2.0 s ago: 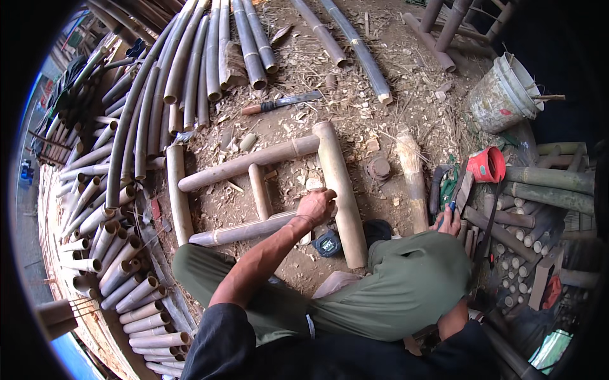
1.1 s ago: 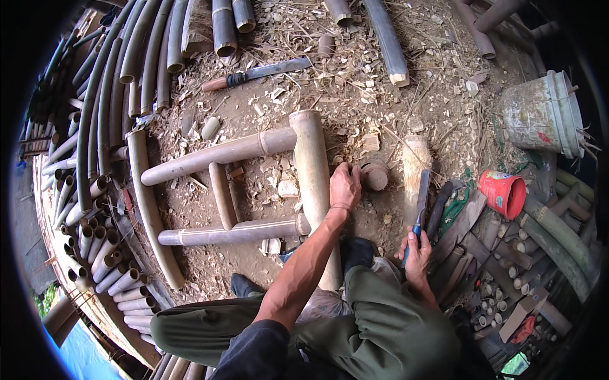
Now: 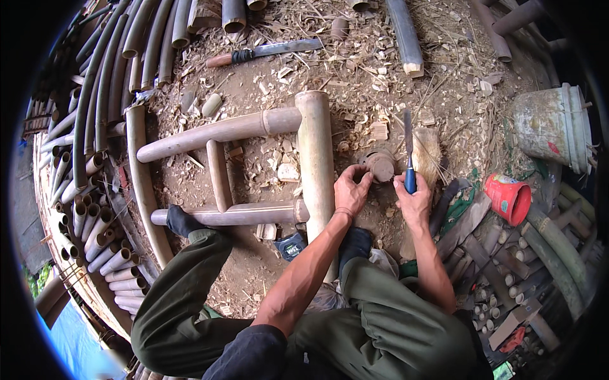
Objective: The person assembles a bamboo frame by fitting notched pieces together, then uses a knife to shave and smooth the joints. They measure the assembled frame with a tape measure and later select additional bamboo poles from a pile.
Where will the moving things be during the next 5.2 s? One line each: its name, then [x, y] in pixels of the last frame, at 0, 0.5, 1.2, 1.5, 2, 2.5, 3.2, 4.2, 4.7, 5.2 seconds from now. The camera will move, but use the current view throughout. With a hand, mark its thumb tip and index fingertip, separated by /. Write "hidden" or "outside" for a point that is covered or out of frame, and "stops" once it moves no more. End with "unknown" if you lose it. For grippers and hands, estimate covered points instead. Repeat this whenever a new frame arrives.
blue-handled chisel: [409, 160] [410, 180] [386, 192] [376, 203] [341, 225] [365, 204] [330, 219] [353, 202] [346, 197] [343, 199]
left hand: [370, 174]/[363, 171] [360, 174]/[357, 177] [374, 225]/[371, 218] [285, 208]/[283, 203] [269, 206]/[267, 203] [314, 212]/[312, 208] [315, 213]/[312, 211] [339, 235]/[311, 219] [301, 211]/[284, 190] [313, 215]/[277, 194]
right hand: [396, 181]/[402, 178] [396, 202]/[400, 198] [379, 221]/[384, 214] [370, 216]/[363, 220] [333, 236]/[336, 246] [362, 231]/[364, 220] [347, 244]/[343, 221] [362, 233]/[367, 210] [335, 213]/[342, 213] [351, 223]/[358, 205]

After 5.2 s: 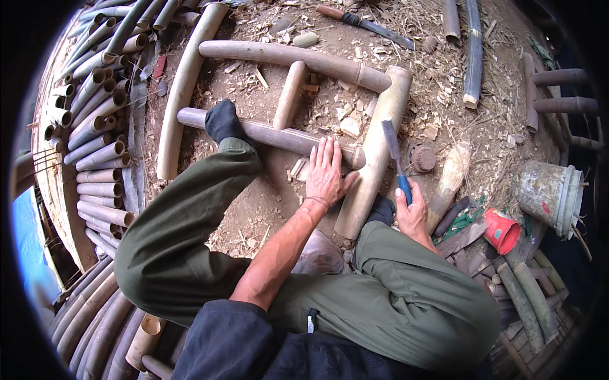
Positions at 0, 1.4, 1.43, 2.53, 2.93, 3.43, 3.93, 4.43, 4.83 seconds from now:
blue-handled chisel: [399, 166] [391, 190] [380, 179] [433, 179] [478, 221] [452, 226] [459, 216] [441, 166] [319, 31]
right hand: [399, 189]/[408, 177] [389, 207]/[398, 195] [389, 205]/[398, 195] [425, 205]/[431, 201] [464, 233]/[457, 232] [439, 239]/[434, 239] [441, 234]/[439, 234] [434, 175]/[430, 172] [344, 61]/[336, 34]

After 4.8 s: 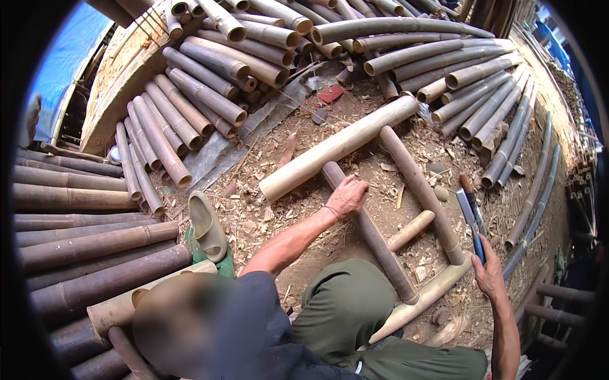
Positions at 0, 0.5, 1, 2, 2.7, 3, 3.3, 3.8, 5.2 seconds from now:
bamboo frame: [407, 228] [398, 237] [398, 235] [446, 195] [445, 219] [428, 214] [433, 212] [431, 210] [447, 162]
blue-handled chisel: [473, 226] [331, 142] [349, 148] [524, 252] [525, 176] [501, 168] [485, 236] [434, 265] [451, 283]
left hand: [362, 192]/[360, 187] [376, 197]/[372, 196] [373, 195]/[370, 190] [255, 145]/[262, 144] [344, 276]/[345, 274] [343, 288]/[344, 276] [330, 299]/[331, 292] [377, 180]/[369, 180] [441, 258]/[438, 254]
right hand: [471, 257]/[477, 235] [342, 146]/[338, 139] [365, 164]/[366, 154] [515, 252]/[509, 250] [519, 188]/[517, 193] [494, 183]/[494, 186] [469, 236]/[468, 239] [428, 261]/[422, 260] [441, 295]/[445, 292]

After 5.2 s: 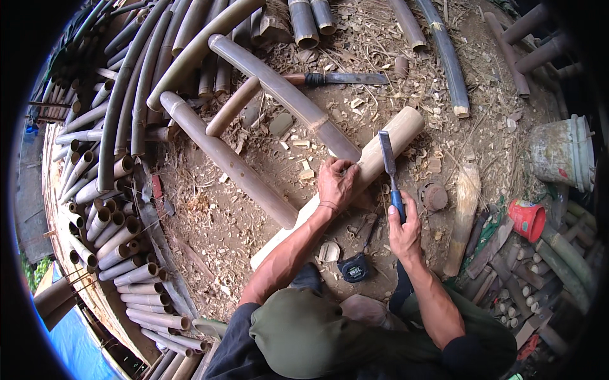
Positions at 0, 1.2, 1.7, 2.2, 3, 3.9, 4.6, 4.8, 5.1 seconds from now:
blue-handled chisel: [392, 179] [377, 190] [410, 174] [410, 174] [375, 176] [382, 172] [390, 171] [378, 187] [374, 192]
left hand: [355, 169]/[351, 166] [357, 167]/[352, 164] [352, 151]/[354, 145] [359, 163]/[356, 159] [362, 165]/[360, 162] [361, 199]/[332, 151] stops
right hand: [393, 206]/[399, 191] [390, 216]/[397, 193] [410, 203]/[418, 185] [407, 202]/[416, 184] [382, 205]/[389, 181] [386, 205]/[397, 183] [387, 209]/[399, 189] [386, 212]/[396, 192] [389, 216]/[400, 199]

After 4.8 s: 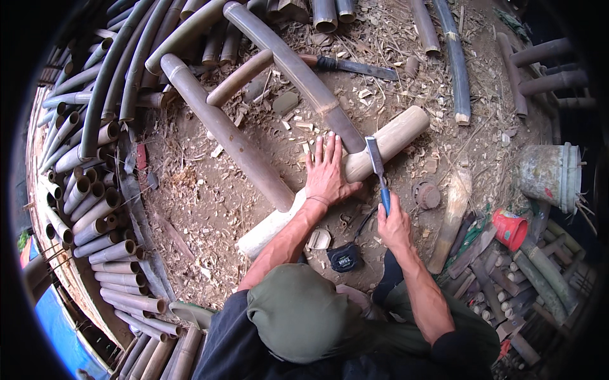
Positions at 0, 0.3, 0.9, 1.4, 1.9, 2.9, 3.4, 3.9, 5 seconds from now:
bamboo frame: [244, 82] [244, 83] [242, 83] [242, 83] [238, 84] outside hidden [95, 17] hidden
blue-handled chisel: [382, 178] [379, 182] [419, 176] [399, 172] [494, 184] [485, 202] stops
left hand: [358, 187]/[335, 137] [359, 185]/[336, 135] [357, 184]/[333, 136] [358, 185]/[337, 136] [351, 175]/[354, 145] outside unknown
right hand: [383, 203]/[394, 185] [386, 208]/[398, 192] [401, 204]/[414, 182] [409, 202]/[414, 182] [487, 197]/[489, 194] [427, 211]/[393, 228] [431, 218]/[448, 147] [477, 218]/[519, 170] unknown

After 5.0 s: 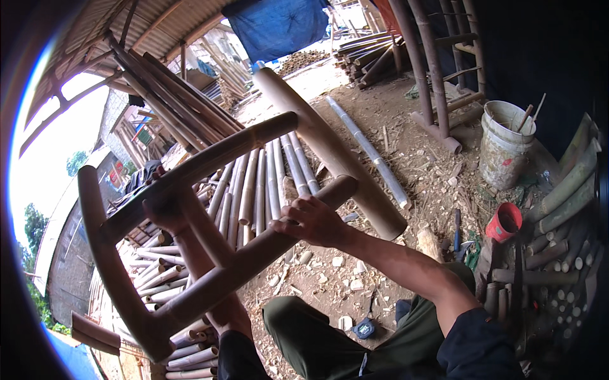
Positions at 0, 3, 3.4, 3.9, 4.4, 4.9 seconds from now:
bamboo frame: [209, 226] [232, 339] stops
tape measure: [364, 329] [241, 337] outside outside outside outside
left hand: [137, 201]/[146, 176] outside outside unknown
right hand: [285, 227]/[270, 222] [247, 342]/[223, 332] outside outside outside outside

